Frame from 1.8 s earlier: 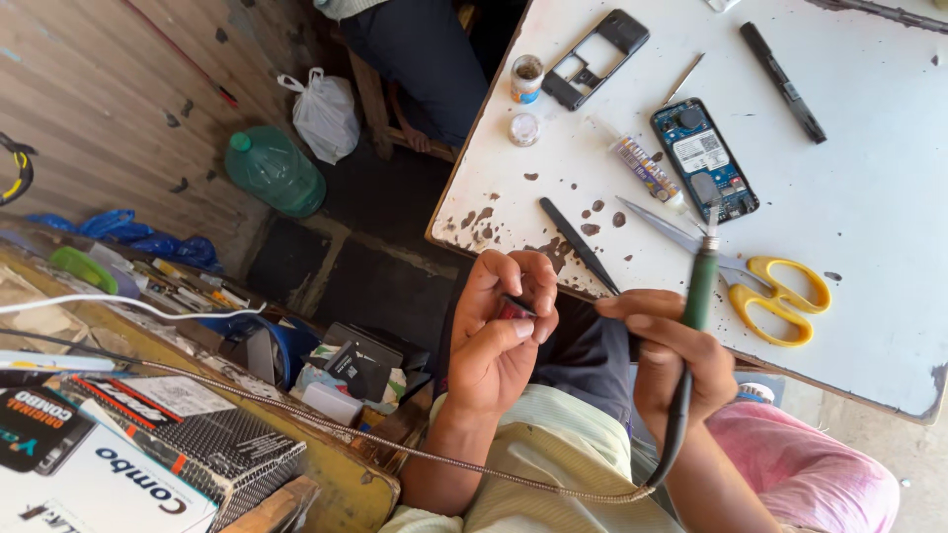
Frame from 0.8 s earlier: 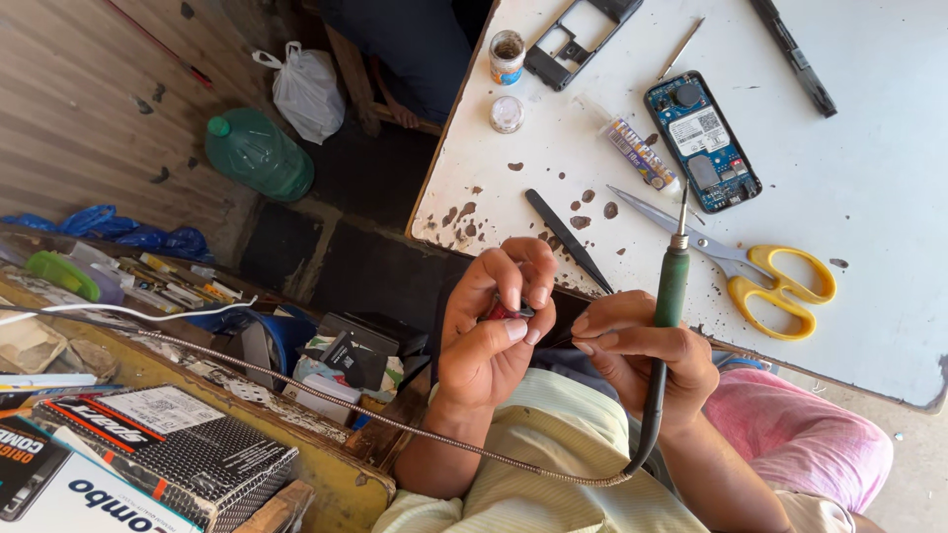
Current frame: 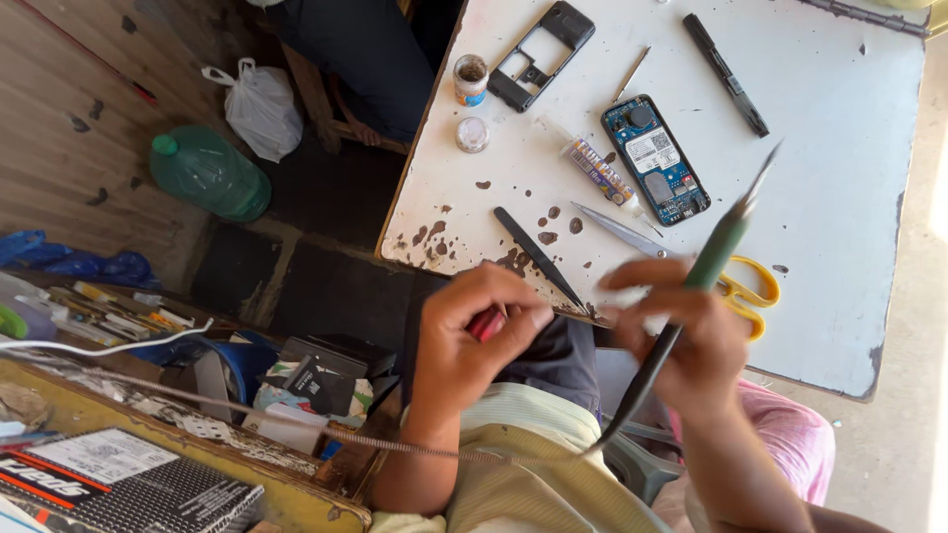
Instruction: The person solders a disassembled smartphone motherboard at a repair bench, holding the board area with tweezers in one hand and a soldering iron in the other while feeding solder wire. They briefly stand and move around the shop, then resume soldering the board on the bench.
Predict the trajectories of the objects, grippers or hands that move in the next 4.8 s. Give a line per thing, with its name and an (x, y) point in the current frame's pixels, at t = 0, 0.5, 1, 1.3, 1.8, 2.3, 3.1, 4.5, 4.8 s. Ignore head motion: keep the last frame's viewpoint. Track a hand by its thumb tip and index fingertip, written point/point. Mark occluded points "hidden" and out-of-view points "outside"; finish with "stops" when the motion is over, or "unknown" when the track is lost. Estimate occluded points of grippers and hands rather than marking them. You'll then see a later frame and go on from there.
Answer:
green and black soldering iron: (704, 272) (633, 127) (791, 200) (775, 192) (776, 208) (770, 207) (790, 206) (607, 354) (591, 364)
flux paste syringe: (598, 172) (578, 151) (720, 237) (710, 230) (698, 245) (693, 245) (707, 244) (598, 175) (598, 175)
small red wire spool: (486, 323) (455, 276) (464, 311) (470, 307) (472, 307) (470, 305) (468, 303) (442, 314) (439, 327)
left hand: (543, 313)/(536, 309) (510, 257)/(502, 249) (524, 291)/(513, 281) (530, 283)/(520, 273) (531, 285)/(520, 275) (529, 284)/(518, 275) (526, 281)/(515, 272) (507, 275)/(494, 259) (503, 290)/(490, 274)
right hand: (601, 307)/(637, 304) (597, 180)/(605, 177) (696, 254)/(764, 270) (693, 242)/(751, 262) (674, 254)/(745, 274) (672, 253)/(741, 273) (685, 246)/(759, 268) (598, 361)/(618, 331) (578, 371)/(600, 352)

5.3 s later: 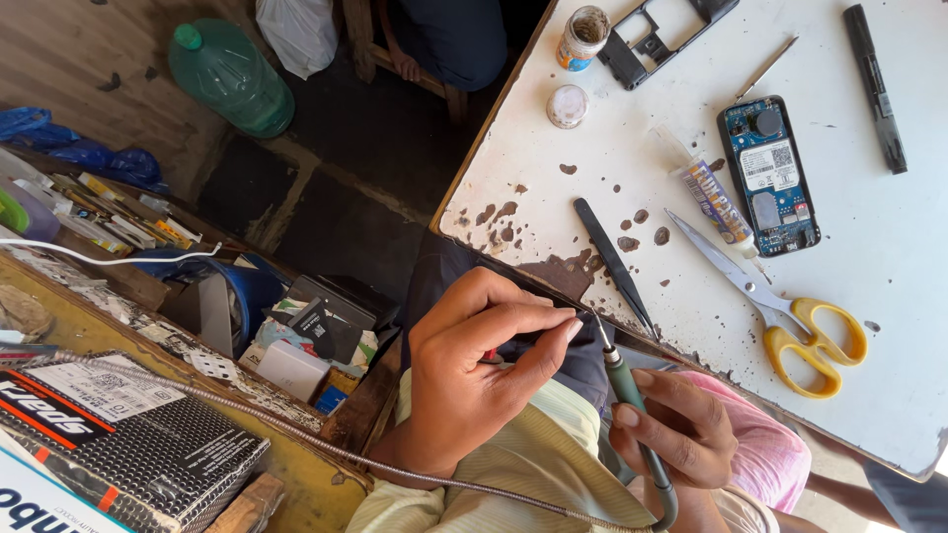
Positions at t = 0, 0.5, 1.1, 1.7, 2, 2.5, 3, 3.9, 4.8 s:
green and black soldering iron: (630, 403) (625, 401) (623, 402) (623, 402) (623, 403) (623, 403) (718, 413) (762, 372) (733, 341)
left hand: (572, 325)/(569, 309) (568, 323)/(567, 305) (564, 326)/(563, 308) (565, 326)/(564, 308) (567, 324)/(565, 306) (569, 323)/(565, 307) (584, 345)/(581, 323) (624, 339)/(630, 323) (631, 358)/(635, 339)
right hand: (613, 403)/(630, 407) (610, 409)/(625, 410) (602, 415)/(622, 414) (604, 417)/(622, 412) (605, 416)/(623, 413) (605, 421)/(622, 415) (661, 424)/(670, 401) (684, 367)/(718, 378) (644, 358)/(689, 359)

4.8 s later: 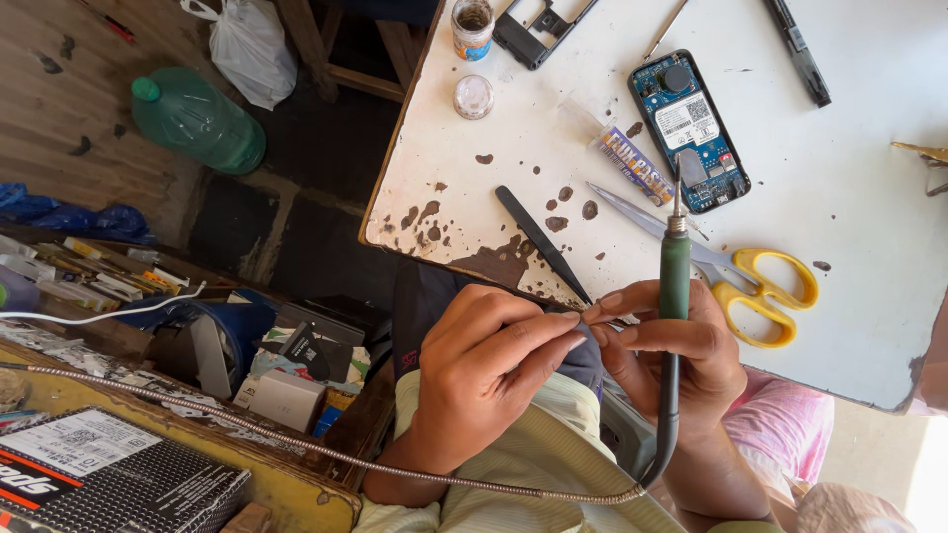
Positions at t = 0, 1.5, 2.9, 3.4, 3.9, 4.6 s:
green and black soldering iron: (674, 301) (625, 390) stops
left hand: (573, 333)/(567, 314) (541, 295)/(530, 273) stops
right hand: (594, 331)/(632, 325) (635, 408)/(628, 391) (621, 431)/(628, 396) (619, 429)/(624, 391) stops

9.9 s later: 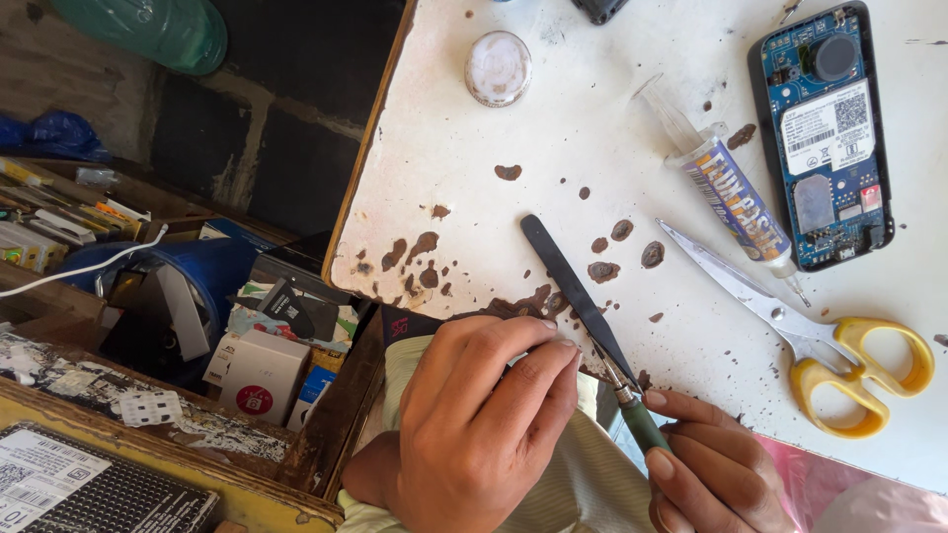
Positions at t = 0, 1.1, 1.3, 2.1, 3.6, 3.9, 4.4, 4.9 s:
green and black soldering iron: (647, 432) (647, 436) (644, 433) (644, 431) (721, 433) (680, 377) (714, 342) (716, 326)
left hand: (572, 358)/(561, 340) (565, 353)/(552, 340) (564, 356)/(554, 338) (565, 359)/(552, 340) (557, 360)/(547, 346) (556, 361)/(551, 348) (576, 326)/(577, 291) (561, 313)/(588, 245)
right hand: (645, 469)/(658, 451) (643, 449)/(658, 453) (643, 462)/(657, 452) (641, 477)/(655, 451) (636, 403)/(671, 403) (608, 368)/(635, 371) (641, 342)/(664, 346) (649, 336)/(669, 331)

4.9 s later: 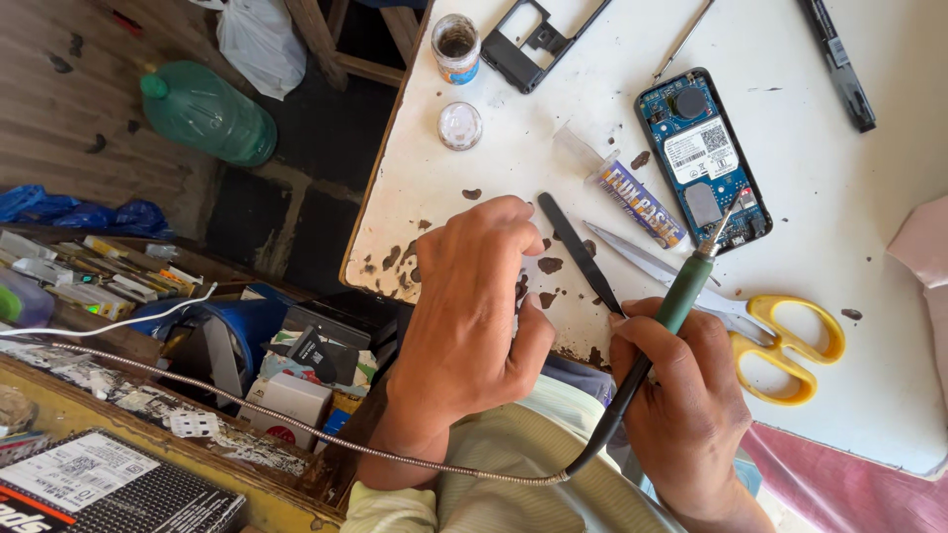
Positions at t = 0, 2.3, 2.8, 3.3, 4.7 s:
yellow-handled scissors: (726, 309) hidden hidden hidden (677, 298)

